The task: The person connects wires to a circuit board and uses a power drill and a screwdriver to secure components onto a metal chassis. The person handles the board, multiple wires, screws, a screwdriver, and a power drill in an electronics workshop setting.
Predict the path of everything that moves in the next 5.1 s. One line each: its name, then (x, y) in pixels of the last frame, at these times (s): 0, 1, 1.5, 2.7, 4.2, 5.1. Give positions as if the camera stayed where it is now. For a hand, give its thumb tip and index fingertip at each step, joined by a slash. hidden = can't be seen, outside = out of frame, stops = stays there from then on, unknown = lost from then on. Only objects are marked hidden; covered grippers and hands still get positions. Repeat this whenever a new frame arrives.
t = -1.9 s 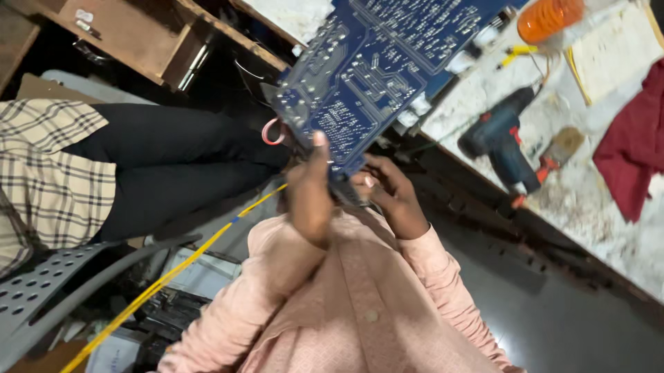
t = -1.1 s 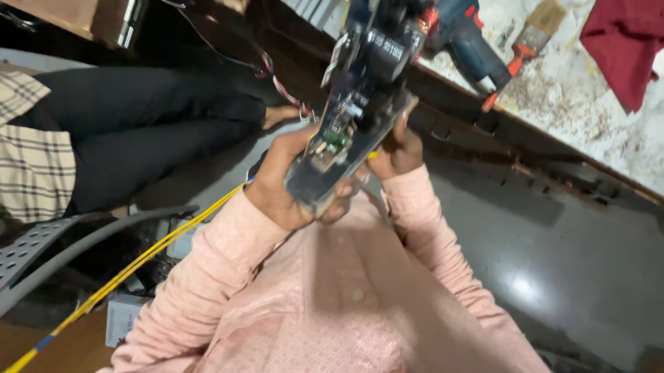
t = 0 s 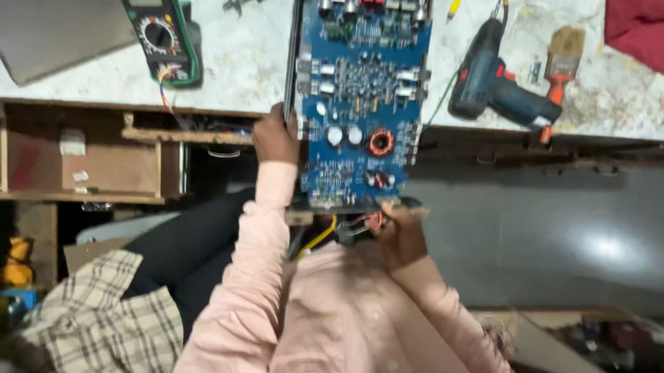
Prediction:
blue amplifier circuit board with end plate and wires: (361, 93) (378, 76) (372, 75) (372, 80) (372, 103) (358, 123)
left hand: (292, 110)/(284, 100) (316, 170)/(308, 152) (315, 163)/(306, 149) (313, 159)/(296, 144) (307, 161)/(300, 143) (393, 196)/(401, 178)
right hand: (386, 207)/(379, 193) (400, 164)/(393, 165) (396, 158)/(389, 157) (396, 158)/(394, 158) (394, 161)/(387, 162) (450, 163)/(455, 163)

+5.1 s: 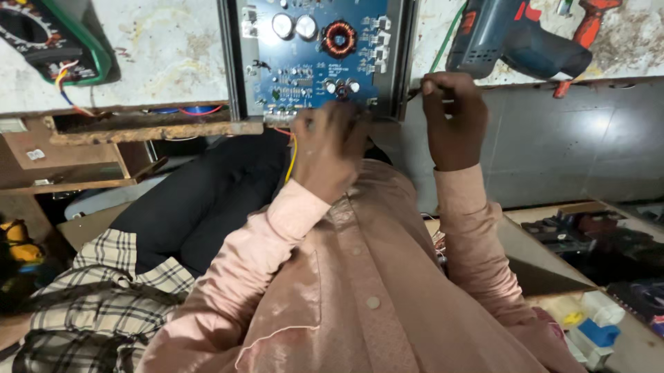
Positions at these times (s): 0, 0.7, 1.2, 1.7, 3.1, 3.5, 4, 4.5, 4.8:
blue amplifier circuit board with end plate and wires: (316, 26) outside (314, 51) stops
wooden drawer of tools and wires: (150, 122) (150, 122) (150, 122) (150, 122) (167, 139) (175, 156) stops
silver utility knife: hidden hidden hidden hidden (206, 127) (208, 155) (206, 150) (401, 84) (455, 103)
left hand: (356, 139)/(362, 114) (375, 132)/(380, 116) (292, 152)/(283, 148) (280, 152)/(277, 167) (256, 159)/(236, 143) (168, 139)/(160, 142) (190, 140)/(125, 154) (328, 93)/(290, 76) (381, 74)/(347, 59)
right hand: (425, 84)/(433, 82) outside (456, 43)/(462, 35) (507, 91)/(511, 85) (415, 141)/(415, 140) (384, 136)/(382, 135) (317, 180)/(310, 171) (439, 124)/(416, 107) (486, 89)/(467, 91)

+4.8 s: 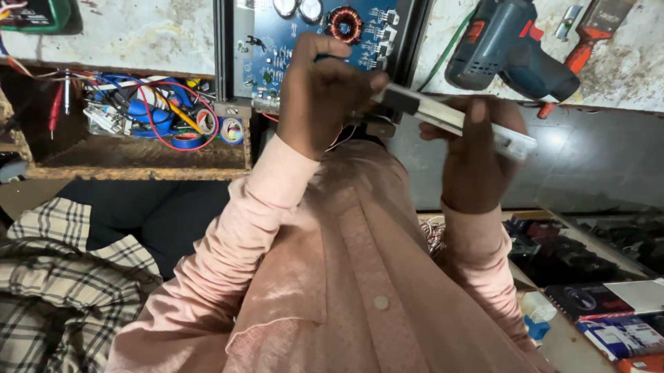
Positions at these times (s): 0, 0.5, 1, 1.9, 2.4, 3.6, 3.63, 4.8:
silver utility knife: (451, 119) (431, 99) (425, 92) (462, 105) (437, 113) (443, 103) (440, 102) (429, 78)
left hand: (377, 73)/(342, 49) (376, 134)/(377, 130) (375, 141)/(376, 136) (415, 158)/(406, 116) (435, 100)/(429, 98) (377, 140)/(378, 132) stops
right hand: (486, 111)/(465, 108) (432, 107)/(437, 101) (425, 95)/(426, 86) (496, 126)/(500, 112) (454, 148)/(463, 139) (448, 106)/(460, 116) (446, 103)/(458, 114) (431, 76)/(438, 86)

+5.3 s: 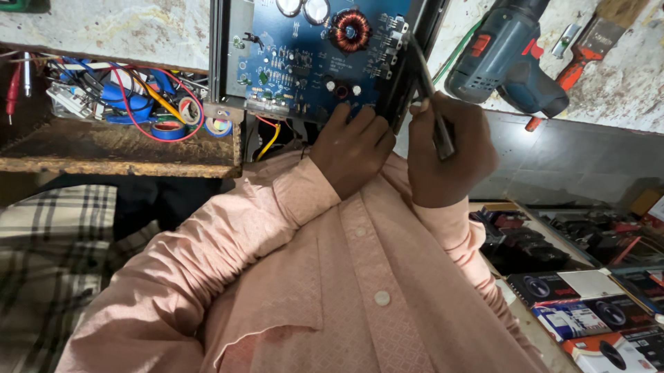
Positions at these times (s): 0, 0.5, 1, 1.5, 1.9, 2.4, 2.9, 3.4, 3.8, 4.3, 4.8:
silver utility knife: (431, 95) (428, 103) (436, 101) (436, 101) (435, 103) (460, 85) (457, 71) (455, 91) (440, 94) (433, 85) (444, 88)
right hand: (428, 102)/(434, 103) (427, 110)/(436, 111) (434, 110)/(446, 111) (435, 106)/(445, 108) (435, 109)/(444, 117) (464, 94)/(470, 104) (462, 72)/(472, 87) (461, 92)/(466, 100) (442, 96)/(445, 104) (437, 92)/(441, 99) (443, 97)/(451, 101)

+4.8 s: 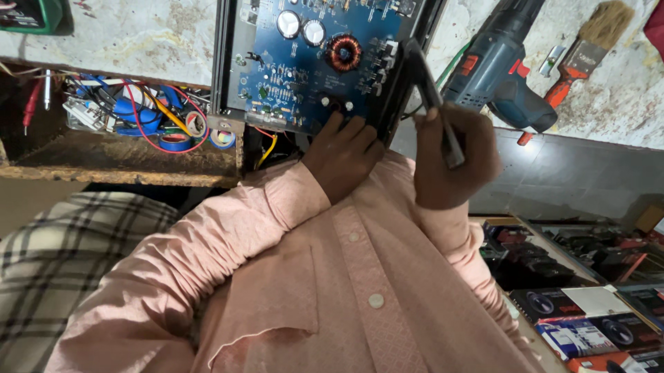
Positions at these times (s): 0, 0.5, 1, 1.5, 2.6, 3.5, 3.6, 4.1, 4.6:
silver utility knife: (434, 102) (431, 98) (416, 119) (422, 119) (422, 112) (426, 101) stops
right hand: (433, 110)/(440, 115) (433, 100)/(438, 105) (412, 126)/(417, 124) (420, 124)/(426, 124) (420, 118)/(428, 121) (425, 104)/(435, 108) stops

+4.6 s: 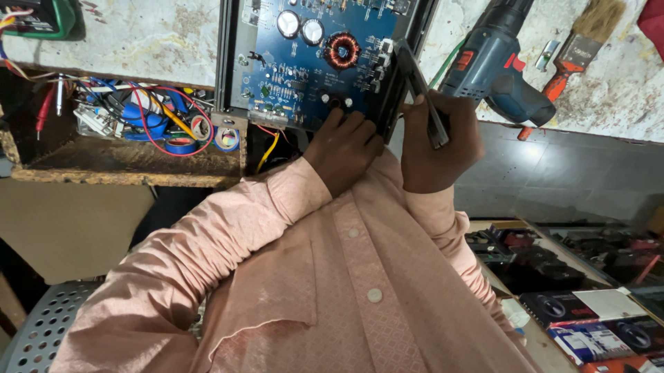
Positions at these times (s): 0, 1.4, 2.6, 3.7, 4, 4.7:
silver utility knife: (421, 93) (420, 110) (414, 108) (424, 120) (480, 55) hidden
left hand: (371, 150)/(371, 147) (372, 150)/(374, 146) (370, 148)/(372, 145) (372, 150)/(371, 149) (369, 154)/(372, 144) (238, 107)/(215, 57)
right hand: (422, 97)/(428, 99) (421, 115)/(425, 118) (411, 118)/(416, 117) (430, 138)/(431, 136) (471, 63)/(480, 31) (376, 139)/(376, 120)

